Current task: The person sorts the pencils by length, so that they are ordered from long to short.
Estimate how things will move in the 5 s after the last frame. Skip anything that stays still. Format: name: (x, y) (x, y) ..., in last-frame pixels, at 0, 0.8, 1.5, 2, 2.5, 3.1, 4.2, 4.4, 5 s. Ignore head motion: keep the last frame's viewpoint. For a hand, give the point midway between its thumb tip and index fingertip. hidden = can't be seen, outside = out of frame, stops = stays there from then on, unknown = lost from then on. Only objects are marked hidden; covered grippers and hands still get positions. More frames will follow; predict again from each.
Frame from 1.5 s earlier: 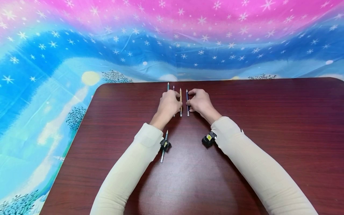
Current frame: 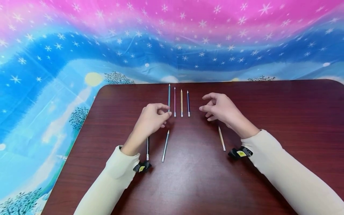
black pencil: (148, 148) (148, 148) (148, 148) (146, 147) (147, 146) (147, 146) (149, 146) (149, 145) (154, 140)
short teal pencil: (166, 146) (166, 146) (166, 146) (166, 146) (165, 146) (163, 146) (170, 144) (171, 144) (178, 138)
left hand: (172, 111) (160, 129) (150, 138) (151, 138) (151, 139) (151, 140) (151, 141) (152, 141) (156, 137)
right hand: (202, 104) (209, 121) (186, 135) (173, 139) (168, 138) (165, 139) (169, 140) (170, 140) (178, 134)

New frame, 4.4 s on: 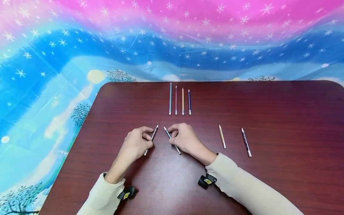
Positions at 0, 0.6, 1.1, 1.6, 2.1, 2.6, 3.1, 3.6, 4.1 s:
black pencil: (152, 140) (156, 135) (174, 125) (192, 112) (198, 104) (198, 100) stops
short teal pencil: (173, 140) (180, 135) (194, 124) (208, 112) (216, 111) stops
left hand: (153, 137) (157, 134) (175, 123) (193, 109) (199, 103) (200, 99) stops
right hand: (171, 137) (179, 131) (193, 119) (208, 108) (216, 105) stops

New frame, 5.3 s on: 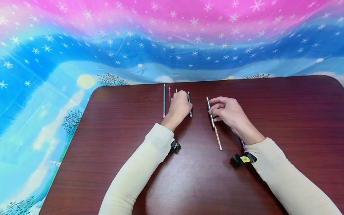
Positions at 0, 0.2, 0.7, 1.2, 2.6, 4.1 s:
short teal pencil: (211, 112) (210, 112) (206, 109) (202, 106) (197, 104) (197, 104)
right hand: (211, 107) (211, 106) (208, 103) (204, 101) (199, 99) (198, 99)

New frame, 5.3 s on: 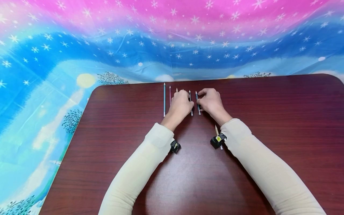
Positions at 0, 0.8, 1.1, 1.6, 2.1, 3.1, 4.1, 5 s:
short yellow pencil: (217, 131) (217, 131) (217, 131) (217, 131) (217, 131) (217, 131) (217, 131) (220, 139)
left hand: (192, 103) (192, 103) (193, 103) (191, 99) (187, 109) (196, 132) (220, 135) (221, 133)
right hand: (200, 98) (200, 97) (200, 97) (204, 97) (214, 100) (237, 120) (241, 130) (240, 135)

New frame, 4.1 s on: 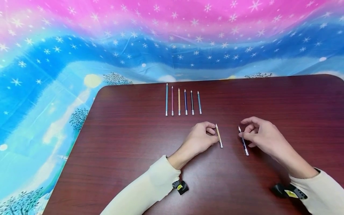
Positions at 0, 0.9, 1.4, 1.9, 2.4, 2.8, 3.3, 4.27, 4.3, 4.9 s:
short yellow pencil: (219, 136) (219, 135) (217, 134) (217, 134) (217, 132) (213, 130) (200, 128) (190, 118) (190, 118) (186, 117)
short dark patterned pencil: (243, 141) (243, 141) (243, 140) (244, 140) (242, 139) (241, 138) (229, 133) (211, 109) (210, 109) (205, 104)
left hand: (220, 134) (222, 131) (221, 133) (220, 134) (220, 135) (216, 132) (203, 126) (192, 116) (192, 116) (189, 114)
right hand: (241, 129) (240, 134) (242, 135) (243, 136) (242, 136) (239, 135) (229, 129) (212, 105) (212, 105) (206, 100)

